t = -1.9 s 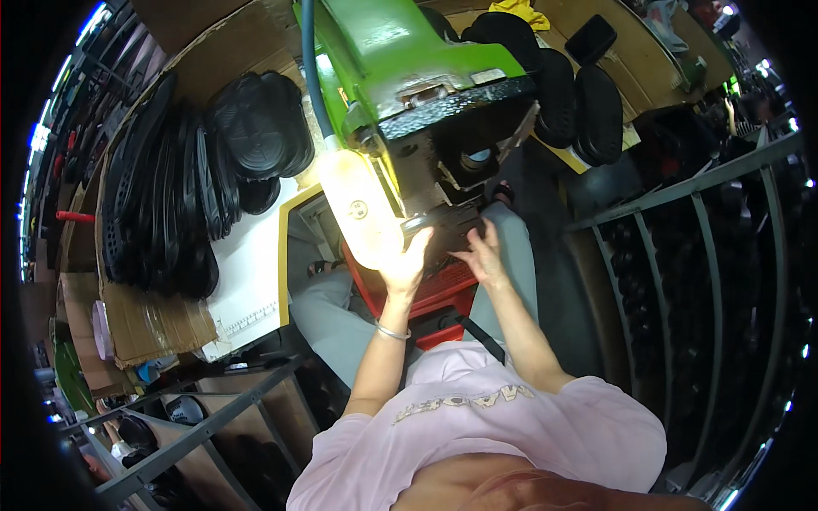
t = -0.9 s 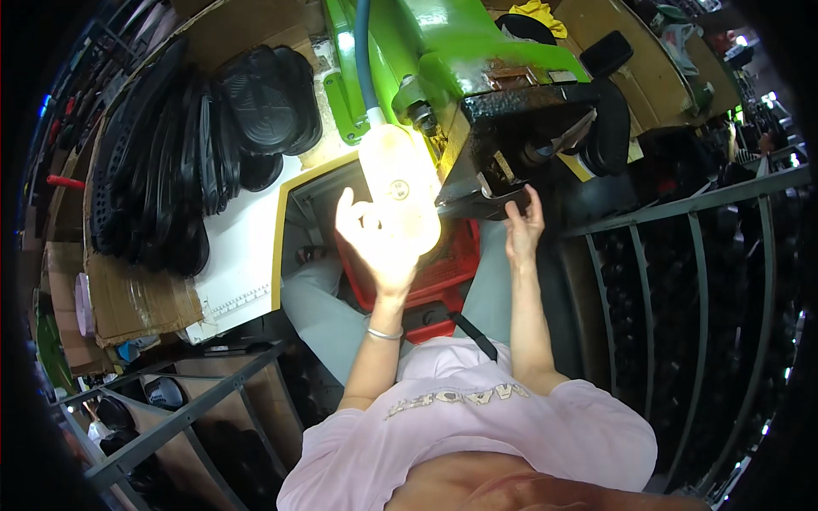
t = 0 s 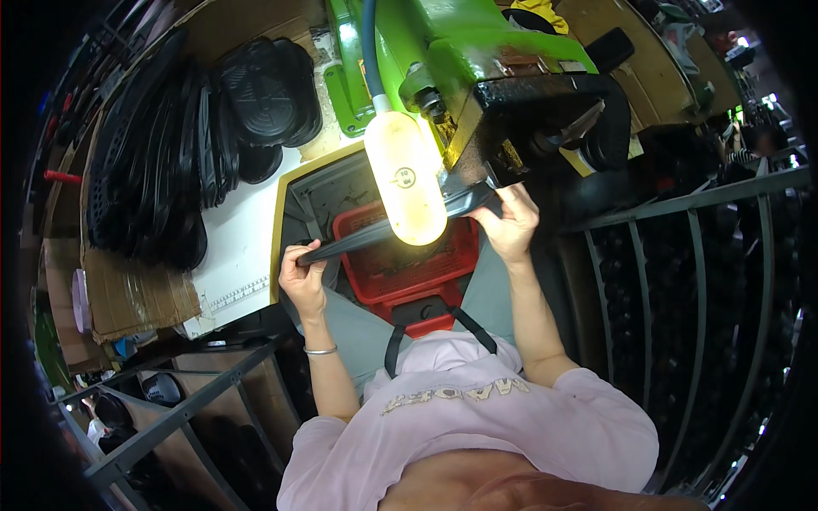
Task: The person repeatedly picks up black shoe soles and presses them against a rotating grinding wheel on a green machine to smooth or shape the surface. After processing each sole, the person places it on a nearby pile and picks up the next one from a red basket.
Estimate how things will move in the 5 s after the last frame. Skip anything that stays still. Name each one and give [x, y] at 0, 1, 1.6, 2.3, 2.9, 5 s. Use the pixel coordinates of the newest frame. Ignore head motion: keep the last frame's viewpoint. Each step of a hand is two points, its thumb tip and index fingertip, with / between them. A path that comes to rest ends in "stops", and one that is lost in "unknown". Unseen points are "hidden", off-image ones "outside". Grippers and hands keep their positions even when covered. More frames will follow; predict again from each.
black shoe sole: [390, 230] [441, 213] [465, 202] [552, 212] [565, 78] [579, 92]
black shoe sole: [256, 92] [256, 92] [256, 92] hidden hidden [399, 251]
left hand: [329, 254]/[314, 252] [440, 221]/[417, 202] [390, 244]/[362, 224] [312, 207]/[294, 187] [230, 117]/[220, 108] [364, 300]/[341, 278]
right hand: [465, 209]/[485, 177] [466, 206]/[467, 195] [524, 182]/[553, 169] [564, 239]/[569, 202] [567, 107]/[576, 94] [753, 384]/[781, 320]

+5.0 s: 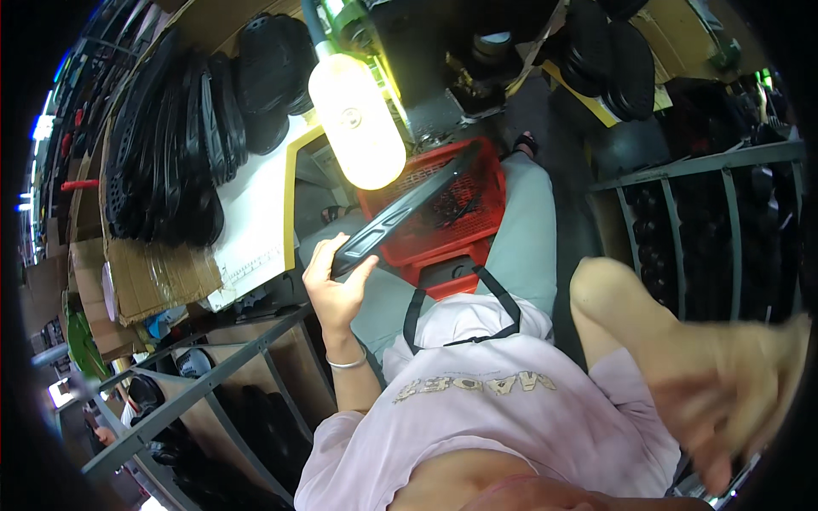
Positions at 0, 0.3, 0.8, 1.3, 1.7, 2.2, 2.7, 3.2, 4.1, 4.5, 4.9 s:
black shoe sole: [406, 207] [457, 172] [441, 161] [391, 184] [430, 156] [438, 154] [439, 156] [451, 165] [504, 138] [449, 157] [472, 152]
left hand: [374, 259]/[349, 238] [416, 212]/[395, 184] [384, 208]/[361, 183] [345, 226]/[328, 217] [396, 185]/[379, 174] [403, 173]/[378, 159] [435, 175]/[416, 156] [455, 164]/[439, 156] [427, 172]/[411, 158] [365, 201]/[348, 195] [400, 196]/[356, 178]

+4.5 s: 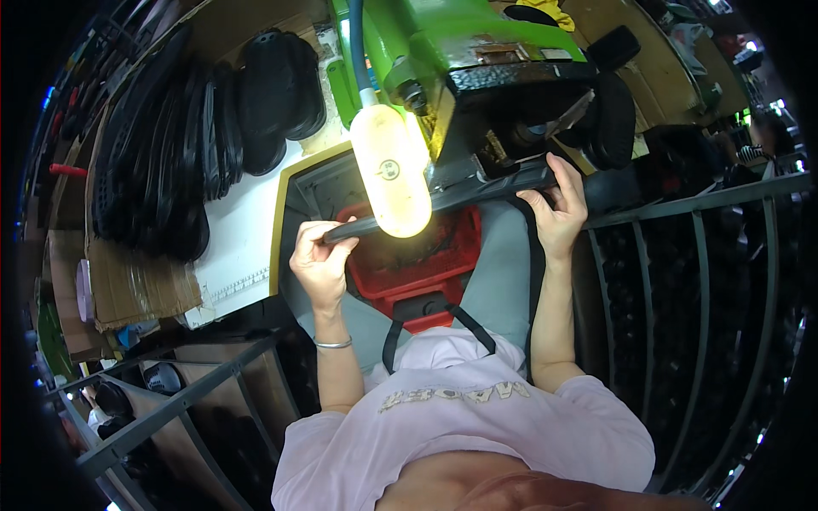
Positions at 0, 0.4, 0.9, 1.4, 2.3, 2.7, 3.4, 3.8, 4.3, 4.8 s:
black shoe sole: [441, 202] [462, 197] [485, 181] [438, 203] [497, 177] [447, 198] [381, 225] [436, 200] [480, 197] [391, 223]
left hand: [355, 237]/[340, 229] [392, 235]/[352, 215] [429, 213]/[377, 185] [350, 236]/[329, 214] [446, 201]/[408, 182] [370, 231]/[347, 221] [342, 261]/[329, 249] [431, 214]/[410, 199] [429, 223]/[402, 202] [326, 265]/[304, 247]
right hand: [517, 191]/[548, 156] [537, 190]/[566, 161] [566, 169]/[588, 143] [511, 194]/[539, 154] [562, 157]/[584, 127] [520, 185]/[545, 143] [436, 215]/[457, 183] [442, 206]/[450, 175] [534, 192]/[551, 185] [463, 203]/[487, 182]

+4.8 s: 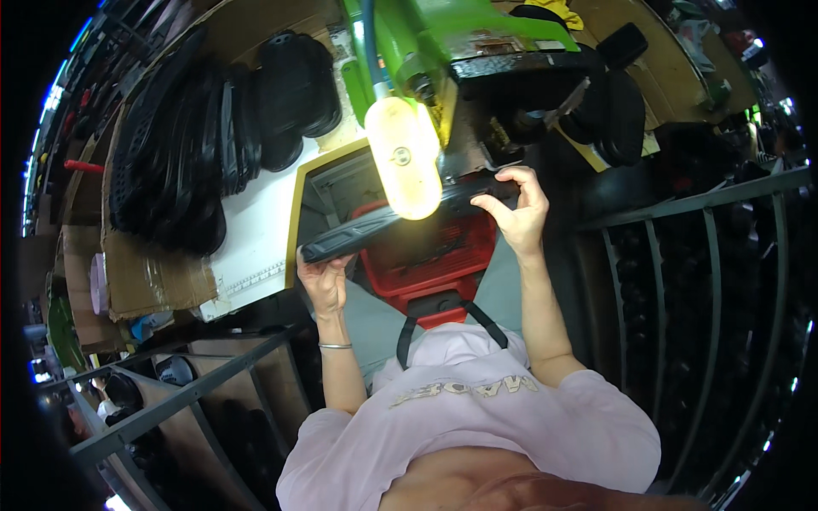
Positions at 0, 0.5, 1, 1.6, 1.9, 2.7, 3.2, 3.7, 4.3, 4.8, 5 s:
black shoe sole: [406, 217] [474, 217] [511, 177] [432, 205] [567, 225] [614, 222] [657, 149] [619, 107] [623, 109] stops
black shoe sole: [288, 83] [288, 83] [288, 83] [288, 83] [288, 83] [288, 83] [288, 83] [288, 83] [288, 83] [303, 199] [390, 282]
left hand: [342, 259]/[321, 241] [419, 251]/[400, 225] [455, 207]/[428, 186] [333, 277]/[333, 243] [485, 294]/[483, 261] [521, 257]/[526, 252] [407, 337]/[387, 336] [422, 365]/[401, 371] [311, 196]/[305, 183] [308, 266]/[295, 251] [363, 333]/[351, 319]
right hand: [476, 199]/[500, 178] [543, 203]/[560, 176] [574, 165]/[593, 147] [477, 198]/[521, 159] [583, 223]/[563, 203] [595, 233]/[609, 189] [674, 135]/[657, 126] [641, 127]/[644, 121] [669, 169]/[680, 169] [468, 235]/[464, 213] [458, 220]/[426, 204]

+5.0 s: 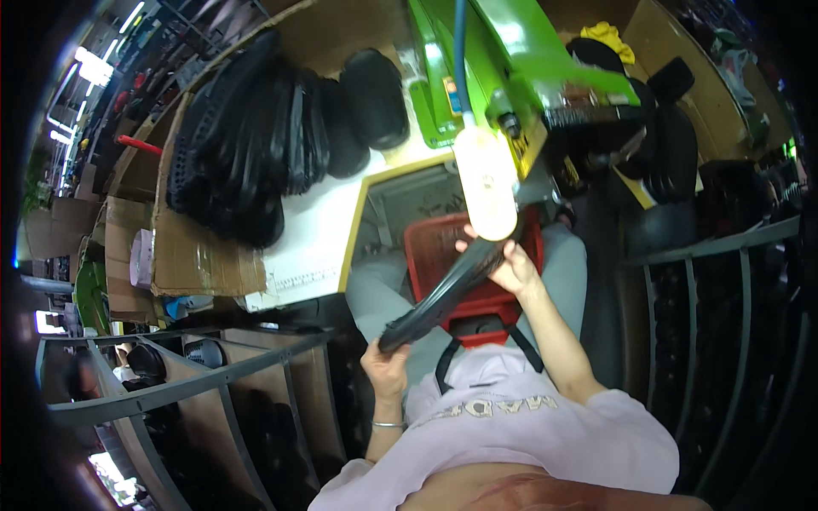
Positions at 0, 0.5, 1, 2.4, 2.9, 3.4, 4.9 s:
black shoe sole: [444, 296] [535, 235] [521, 216] [501, 227] [550, 216] [523, 220] [463, 234]
left hand: [408, 342]/[399, 327] [496, 267]/[469, 255] [466, 241]/[453, 227] [503, 236]/[484, 222] [509, 238]/[488, 217] [446, 256]/[425, 240] [394, 267]/[385, 251]
right hand: [513, 243]/[483, 225] [599, 230]/[611, 191] [570, 211]/[606, 177] [501, 228]/[505, 206] [602, 210]/[619, 207] [582, 206]/[608, 194] [537, 215]/[568, 185]

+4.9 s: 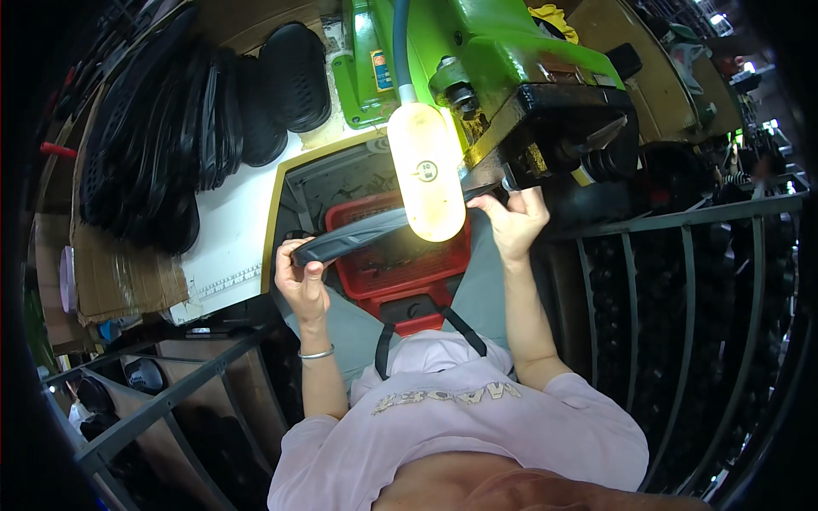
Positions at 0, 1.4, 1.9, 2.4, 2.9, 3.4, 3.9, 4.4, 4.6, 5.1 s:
black shoe sole: [390, 225] [453, 210] [465, 198] [469, 198] [473, 195] [378, 224] [574, 238] [602, 99] [594, 94] [589, 100]
black shoe sole: [295, 75] [295, 75] [295, 75] [295, 75] [295, 75] [295, 75] [295, 75] [294, 134] [296, 167] [308, 270]
left hand: [316, 264]/[306, 247] [420, 210]/[405, 203] [372, 223]/[359, 214] [401, 218]/[371, 200] [409, 212]/[385, 204] [309, 250]/[293, 251] [325, 231]/[308, 218] [310, 127]/[300, 106] [300, 123]/[296, 108] [267, 336]/[241, 321]
right hand: [469, 198]/[503, 165] [486, 214]/[500, 200] [522, 199]/[551, 178] [520, 202]/[559, 177] [529, 194]/[560, 168] [442, 215]/[476, 176] [616, 280]/[640, 255] [580, 128]/[597, 119] [565, 124]/[579, 109] [473, 214]/[480, 181]

